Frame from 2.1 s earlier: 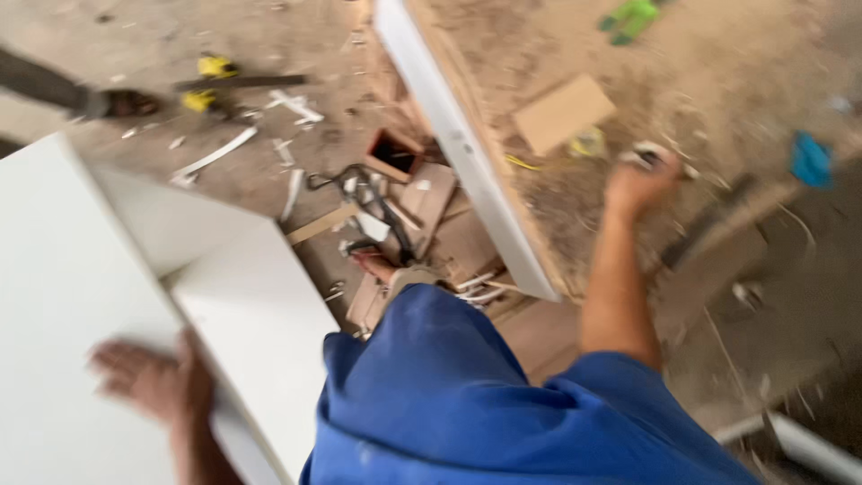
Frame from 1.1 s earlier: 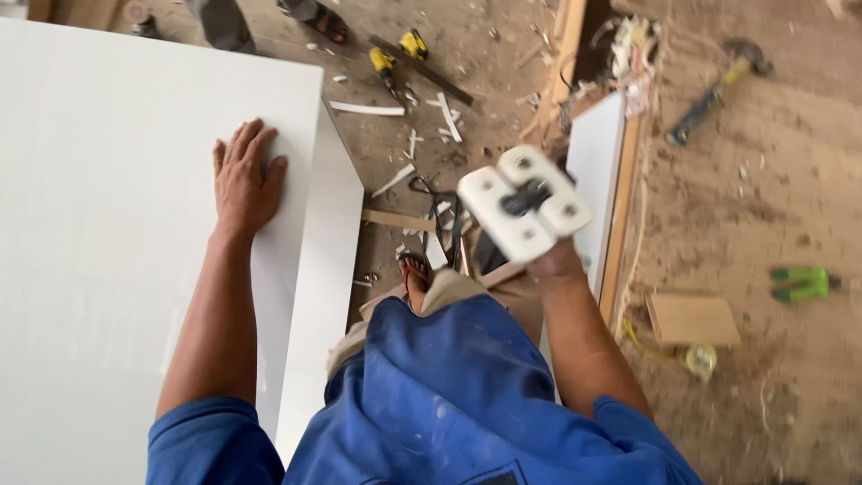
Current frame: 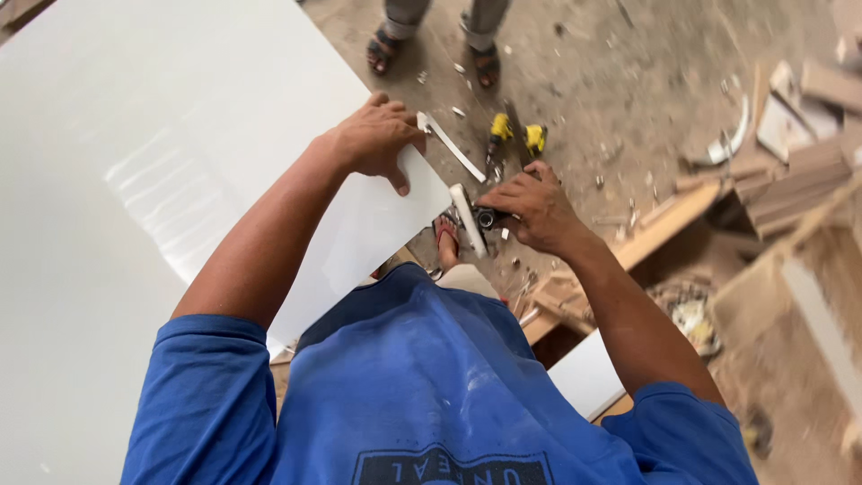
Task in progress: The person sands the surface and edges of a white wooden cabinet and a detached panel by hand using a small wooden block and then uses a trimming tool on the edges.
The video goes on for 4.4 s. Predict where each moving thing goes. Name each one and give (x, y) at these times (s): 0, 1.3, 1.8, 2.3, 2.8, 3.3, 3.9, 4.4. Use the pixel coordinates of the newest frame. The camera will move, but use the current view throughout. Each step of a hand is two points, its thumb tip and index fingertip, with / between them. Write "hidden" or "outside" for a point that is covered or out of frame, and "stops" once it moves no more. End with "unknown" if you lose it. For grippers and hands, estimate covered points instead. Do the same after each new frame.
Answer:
white and black edge trimmer: (477, 218) (422, 145) (314, 6) outside outside outside outside outside
short thin white laminate strip: hidden hidden (350, 51) (350, 51) (350, 51) (350, 51) (350, 51) (407, 52)
left hand: (405, 199)/(422, 153) (348, 110)/(294, 79) (351, 109)/(294, 73) (355, 112)/(300, 76) (359, 118)/(305, 82) (360, 115)/(307, 78) (357, 111)/(310, 82) (432, 67)/(369, 36)
right hand: (496, 219)/(479, 201) (433, 151)/(415, 126) (329, 21)/outside outside outside outside outside outside

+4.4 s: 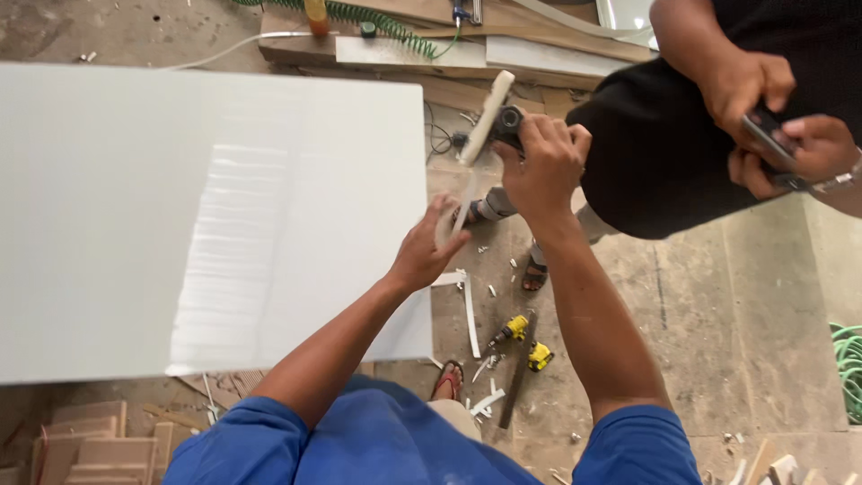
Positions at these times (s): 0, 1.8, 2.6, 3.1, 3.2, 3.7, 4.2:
white and black edge trimmer: (497, 121) (452, 38) (443, 60) (426, 54) (407, 52) (287, 52) (194, 59)
right hand: (492, 145)/(514, 120) (466, 41)/(450, 28) (450, 57)/(434, 52) (427, 41)/(415, 49) (408, 41)/(397, 46) (298, 49)/(286, 40) (197, 50)/(182, 42)

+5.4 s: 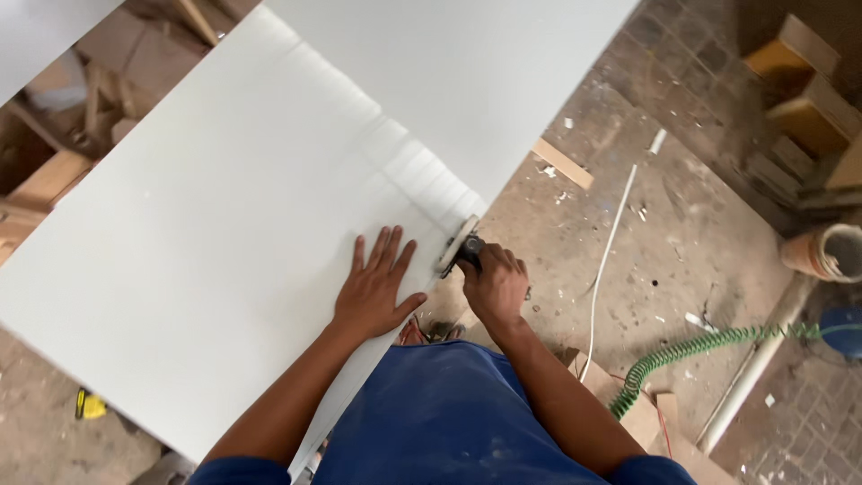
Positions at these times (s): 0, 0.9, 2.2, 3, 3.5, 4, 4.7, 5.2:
white and black edge trimmer: (463, 248) (500, 198) (545, 133) (591, 75) (595, 47) outside outside (670, 65)
long thin white laminate strip: (361, 361) (361, 361) (361, 361) (361, 361) (361, 361) (361, 361) (361, 361) (542, 73)
left hand: (429, 295)/(416, 242) (469, 238)/(464, 199) (493, 207)/(493, 168) (548, 128)/(555, 96) (568, 88)/(571, 59) (598, 54)/(601, 22) (588, 55)/(579, 17) (565, 38)/(557, 53)
right hand: (460, 266)/(476, 260) (495, 218)/(511, 210) (539, 149)/(555, 149) (594, 91)/(598, 90) (610, 50)/(619, 41) outside outside (663, 51)/(672, 55)

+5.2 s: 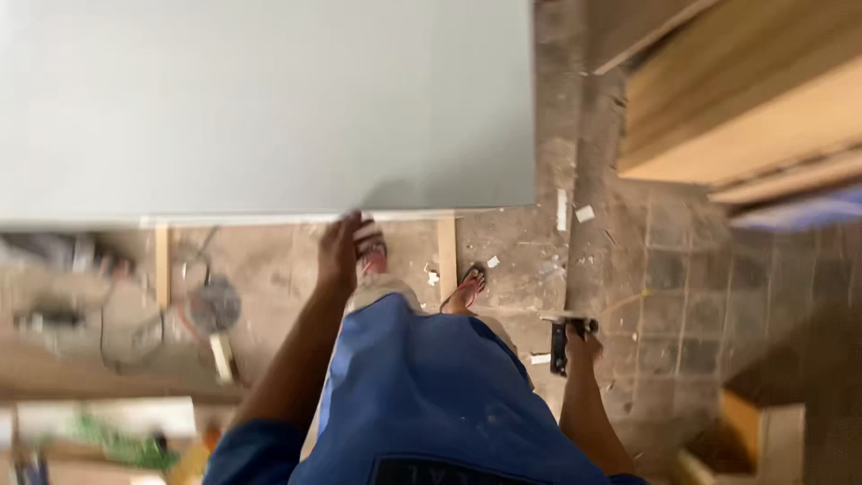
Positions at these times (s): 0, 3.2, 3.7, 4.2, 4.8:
white and black edge trimmer: (564, 337) hidden (583, 211) (587, 183) (514, 229)
long thin white laminate strip: (290, 218) (340, 378) (385, 404) hidden hidden
left hand: (355, 214)/(362, 218) (339, 399)/(336, 399) (421, 461)/(428, 467) (375, 314)/(354, 302) (432, 202)/(427, 201)

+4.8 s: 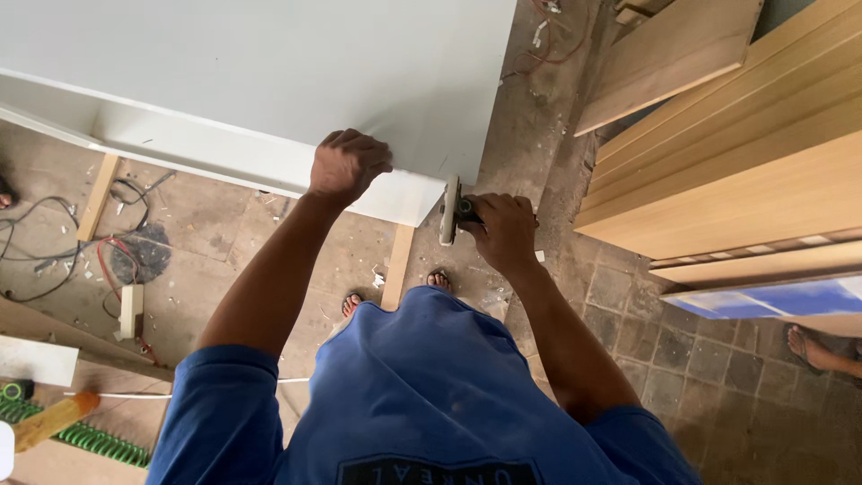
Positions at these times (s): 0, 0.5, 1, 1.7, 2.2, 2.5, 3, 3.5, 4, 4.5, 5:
white and black edge trimmer: (459, 210) (462, 184) (462, 181) (480, 98) (491, 42) (500, 4) outside outside (584, 2) (604, 195) (622, 21)
wide white laminate strip: hidden hidden hidden (487, 71) (487, 71) (487, 71) (487, 71) (487, 71) (487, 71) (479, 81) (474, 89)
left hand: (389, 164)/(383, 161) (390, 165)/(384, 157) (429, 112)/(423, 84) (428, 112)/(423, 83) (427, 114)/(425, 81) (431, 110)/(426, 78) (432, 116)/(427, 88) (430, 116)/(427, 83) (426, 109)/(423, 77) (446, 76)/(428, 49) (504, 27)/(496, 37)
right hand: (463, 224)/(468, 203) (461, 195)/(472, 180) (459, 195)/(470, 177) (484, 116)/(494, 109) (494, 60)/(506, 55) (513, 23)/(518, 11) outside outside (581, 4)/(597, 5) (612, 161)/(617, 154) outside/(626, 12)

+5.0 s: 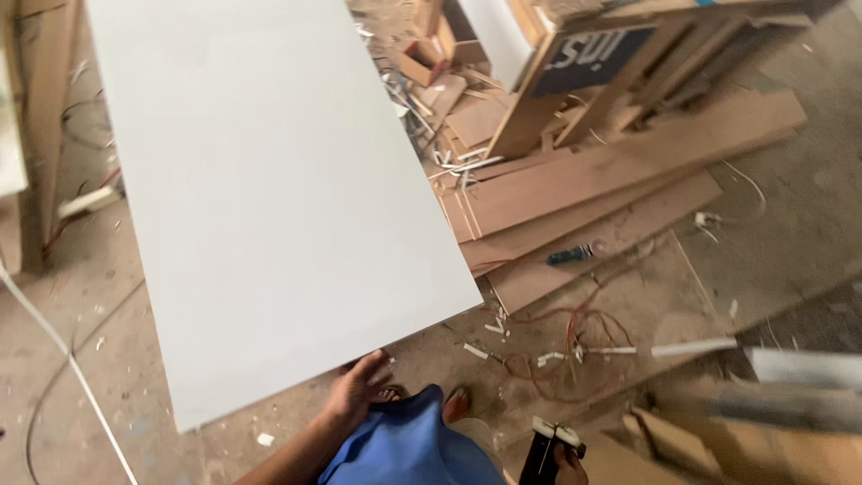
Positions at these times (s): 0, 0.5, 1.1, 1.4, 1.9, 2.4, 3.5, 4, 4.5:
white and black edge trimmer: (551, 445) (580, 334) (492, 314) (493, 313) (491, 315) (487, 297) (412, 153) (379, 81) (348, 16)
wide white laminate strip: (353, 364) (324, 390) outside outside (422, 384) (422, 384) (422, 384) hidden hidden
left hand: (381, 361)/(385, 357) (362, 376)/(357, 385) outside outside (301, 406)/(290, 401) (396, 245)/(382, 229) (429, 211)/(376, 194) (442, 205)/(384, 184) (440, 136)/(391, 115)
right hand: (565, 428)/(563, 441) (576, 328)/(579, 323) (511, 308)/(495, 297) (509, 312)/(498, 302) (507, 308)/(496, 302) (504, 296)/(490, 287) (432, 148)/(433, 145) (397, 78)/(394, 74) (363, 17)/(362, 12)

